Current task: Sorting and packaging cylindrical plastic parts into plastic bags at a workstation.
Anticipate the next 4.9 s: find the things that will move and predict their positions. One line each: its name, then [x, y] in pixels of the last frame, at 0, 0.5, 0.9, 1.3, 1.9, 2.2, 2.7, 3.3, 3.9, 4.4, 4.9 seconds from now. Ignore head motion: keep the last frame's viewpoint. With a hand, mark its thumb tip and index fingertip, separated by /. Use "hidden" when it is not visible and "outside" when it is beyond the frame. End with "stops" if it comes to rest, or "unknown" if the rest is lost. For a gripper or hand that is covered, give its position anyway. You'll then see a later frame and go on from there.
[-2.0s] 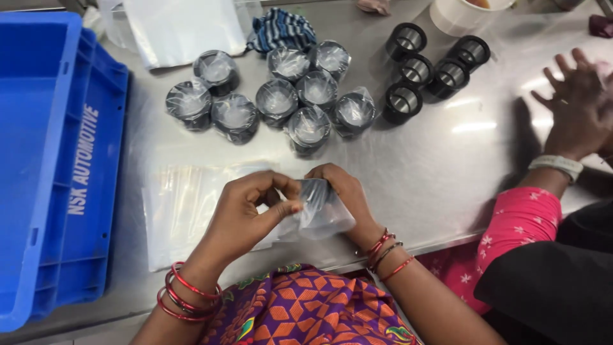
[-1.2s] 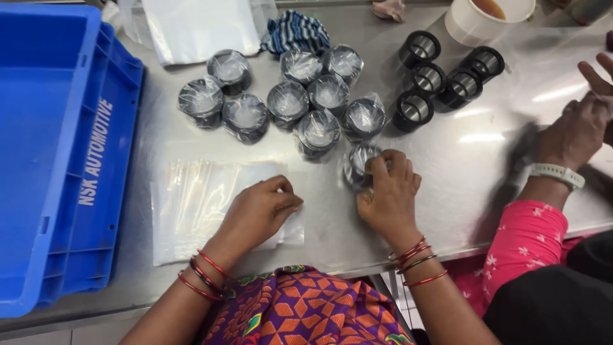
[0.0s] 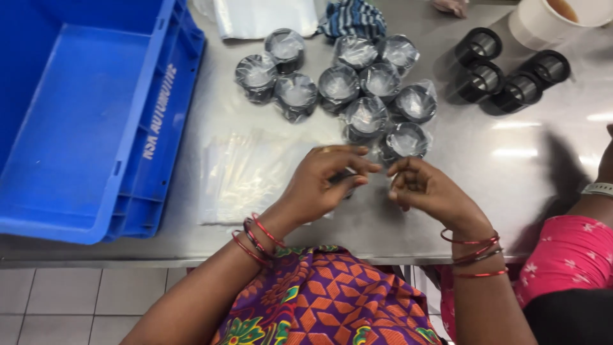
empty-at-first blue plastic crate: [86, 115] [86, 115] [86, 115] [86, 115] [51, 126] [55, 134] stops
bagged black cylindrical part: [295, 95] [295, 95] [295, 95] [295, 95] [295, 95] [295, 95] [276, 102] [270, 107] [324, 65] [308, 90] [287, 86]
bagged black cylindrical part: [339, 86] [339, 86] [339, 86] [339, 86] [339, 86] [339, 86] [339, 86] [339, 86] [325, 98] [312, 108] [301, 104]
bagged black cylindrical part: [405, 143] [405, 143] [405, 143] [405, 143] [405, 143] [405, 143] [405, 143] [370, 155] [365, 156] [361, 172] [379, 147]
black cylindrical part: [343, 179] [322, 191] [340, 188] [408, 139] [390, 143] [412, 142] [376, 149] [368, 147] [364, 151] [361, 167] [393, 152]
left hand: [364, 180]/[371, 170] [341, 207]/[342, 155] [339, 195]/[337, 178] [176, 164]/[131, 120] [175, 188]/[150, 170] [225, 172]/[173, 98] [280, 118]/[282, 96] [278, 128]/[265, 86] [310, 102]/[341, 75] [311, 116]/[327, 71] [306, 120]/[293, 84]
right hand: [392, 191]/[390, 172] [346, 188]/[358, 177] [350, 197]/[355, 177] [427, 147]/[428, 131] [375, 160]/[421, 116] [415, 132]/[423, 119] [364, 160]/[396, 123] [353, 163]/[392, 117] [350, 161]/[389, 119] [349, 178]/[383, 129] [377, 157]/[405, 125]

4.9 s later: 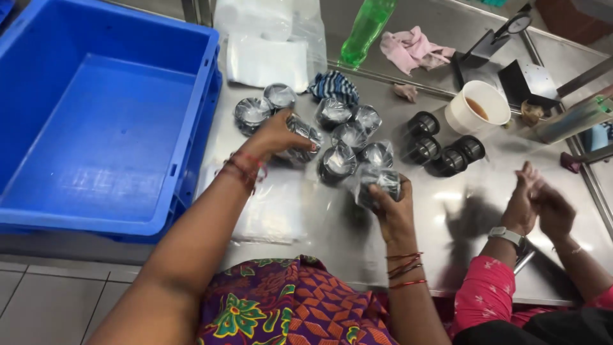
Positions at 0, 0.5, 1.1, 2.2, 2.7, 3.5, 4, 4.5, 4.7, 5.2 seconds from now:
bagged black cylindrical part: [251, 115] [251, 115] [251, 115] [251, 115] [251, 115] [266, 126] [270, 142] [164, 137] [68, 167] [53, 193]
bagged black cylindrical part: [295, 130] [130, 129] [46, 193] [34, 189] outside stops
bagged black cylindrical part: [306, 146] [110, 136] [42, 192] [41, 190] outside stops
bagged black cylindrical part: [338, 163] [338, 163] [338, 163] [338, 163] [338, 163] [381, 176] [361, 193] [197, 137] [85, 167] [72, 194]
bagged black cylindrical part: [376, 156] [376, 156] [376, 156] [376, 156] [376, 156] [396, 166] [369, 183] [232, 136] [109, 168] [88, 198]
bagged black cylindrical part: [369, 187] [180, 138] [90, 195] [69, 194] [24, 195] stops
black cylindrical part: [386, 187] [228, 134] [129, 195] [92, 196] [57, 201] stops
left hand: [310, 159]/[301, 130] [166, 131]/[166, 102] [78, 155]/[94, 166] [99, 161]/[100, 171] [99, 152]/[98, 154] [277, 147]/[267, 109] [277, 151]/[267, 122] [176, 178]/[202, 94] [75, 216]/[135, 158] [70, 227]/[117, 193]
right hand: [365, 195]/[385, 176] [223, 144]/[229, 103] [136, 165]/[123, 165] [46, 140]/[71, 146] [263, 204]/[261, 177] [371, 173]/[403, 150] [352, 194]/[371, 169] [191, 175]/[219, 99] [90, 207]/[96, 127] [87, 218]/[94, 186]

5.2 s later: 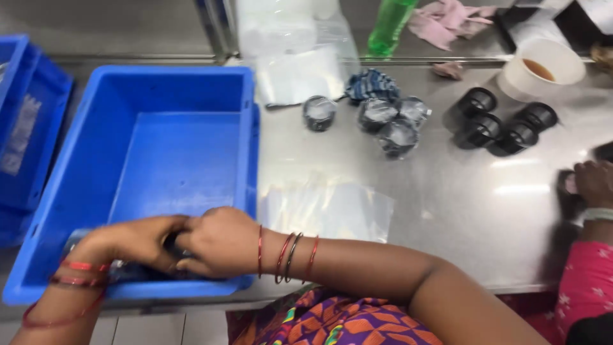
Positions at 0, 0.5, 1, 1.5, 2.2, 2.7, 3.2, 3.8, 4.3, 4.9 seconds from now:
bagged black cylindrical part: [161, 251] [189, 251] stops
bagged black cylindrical part: [319, 113] [319, 113] [335, 116] [403, 120] [379, 132] [241, 118] [152, 197] [142, 207] [134, 208] [117, 211]
bagged black cylindrical part: [377, 115] [377, 115] [377, 115] [383, 128] [391, 147] [269, 117] [170, 199] [160, 206] [145, 210] [139, 210]
bagged black cylindrical part: [412, 111] [412, 111] [424, 118] [433, 143] [431, 152] [296, 110] [191, 199] [182, 205] [158, 208] [161, 200]
bagged black cylindrical part: [397, 138] [411, 135] [425, 106] [438, 132] [451, 150] [325, 105] [212, 200] [203, 205] [170, 207] [182, 199]
bagged black cylindrical part: [174, 249] [211, 250] stops
bagged black cylindrical part: [187, 249] [231, 248] stops
left hand: [179, 275]/[204, 235] [296, 150]/[291, 107] [348, 126]/[334, 99] [417, 136]/[419, 108] [403, 149]/[388, 125] [251, 93]/[255, 70] [157, 163]/[174, 177] [165, 176]/[173, 179] [156, 177]/[151, 176] [155, 182]/[151, 190]
right hand: [191, 268]/[189, 239] [391, 147]/[431, 119] [413, 124]/[436, 89] [426, 150]/[443, 117] [435, 160]/[446, 138] [307, 118]/[315, 73] [202, 173]/[197, 178] [216, 216]/[189, 178] [170, 219]/[166, 189] [207, 256]/[173, 248]

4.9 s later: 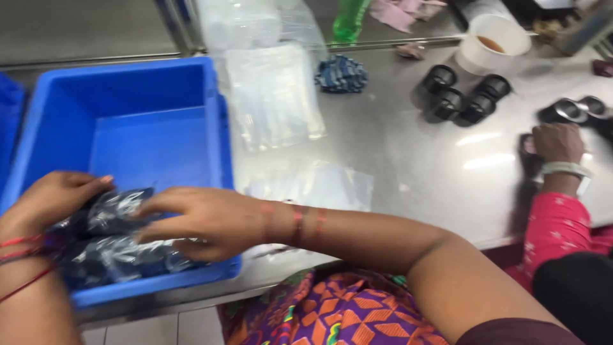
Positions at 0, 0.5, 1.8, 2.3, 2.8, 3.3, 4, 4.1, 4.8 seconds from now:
bagged black cylindrical part: [94, 217] hidden hidden hidden [161, 186] [161, 186] hidden hidden hidden
black cylindrical part: [445, 104] [445, 98] [442, 166] [428, 186] [395, 178] [399, 180] [405, 179] [407, 165] [370, 120]
black cylindrical part: [439, 80] [439, 80] [439, 80] [439, 80] [439, 80] [439, 80] [439, 80] [439, 80] [395, 183]
left hand: [109, 184]/[105, 194] [212, 151]/[197, 134] [373, 188]/[370, 187] [392, 194]/[385, 184] [385, 166]/[386, 165] [397, 164]/[397, 163] [387, 194]/[377, 170] [377, 197]/[378, 189] [374, 178]/[371, 176]
right hand: [180, 248]/[140, 243] [429, 115]/[456, 87] [428, 182]/[453, 150] [416, 205]/[431, 168] [415, 166]/[405, 167] [382, 183]/[388, 178] [401, 183]/[407, 171] [409, 176]/[415, 159] [402, 187]/[394, 165]

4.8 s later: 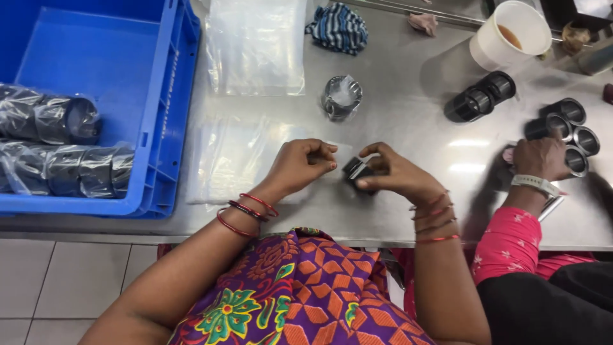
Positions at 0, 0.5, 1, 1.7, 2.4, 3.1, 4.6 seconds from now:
black cylindrical part: [359, 174] [342, 168] [340, 171] [393, 81] stops
black cylindrical part: [472, 103] [472, 103] [472, 103] [476, 104] [444, 130] [396, 128] [396, 128]
black cylindrical part: [496, 87] [496, 87] [496, 87] [496, 87] [496, 87] [496, 87] [399, 173]
left hand: [332, 164]/[330, 161] [360, 137]/[357, 129] [326, 168]/[325, 159] [327, 187]/[330, 182] [340, 184]/[339, 175] [337, 185]/[337, 175] [338, 177]/[335, 170]
right hand: [359, 181]/[361, 155] [329, 190]/[344, 145] [342, 190]/[343, 167] [446, 105]/[511, 106] [412, 145]/[459, 119] [527, 102]/[538, 110] [380, 188]/[416, 148]

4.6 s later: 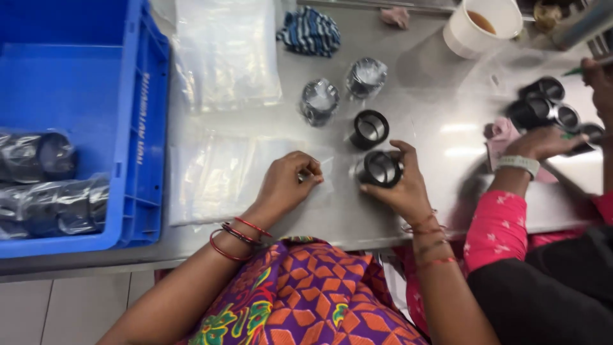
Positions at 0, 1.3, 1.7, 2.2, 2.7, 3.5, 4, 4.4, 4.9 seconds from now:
black cylindrical part: [370, 128] [370, 128] [370, 128] [365, 155] [360, 185] [322, 171] [315, 181] [316, 183] [357, 127]
black cylindrical part: [380, 169] [336, 183] [333, 136] [327, 136] stops
left hand: [321, 180]/[316, 172] [326, 186]/[321, 174] [297, 175]/[300, 177] [309, 188]/[303, 179] [308, 195]/[304, 187] [326, 169]/[326, 165] [311, 194]/[313, 157] [309, 181]/[305, 167] [314, 180]/[293, 117]
right hand: [364, 185]/[396, 141] [332, 205]/[336, 177] [348, 161]/[350, 121] [354, 177]/[368, 134] [344, 205]/[367, 160] [357, 179]/[357, 156] [312, 186]/[320, 171] [346, 191]/[325, 170] [354, 136]/[362, 118]

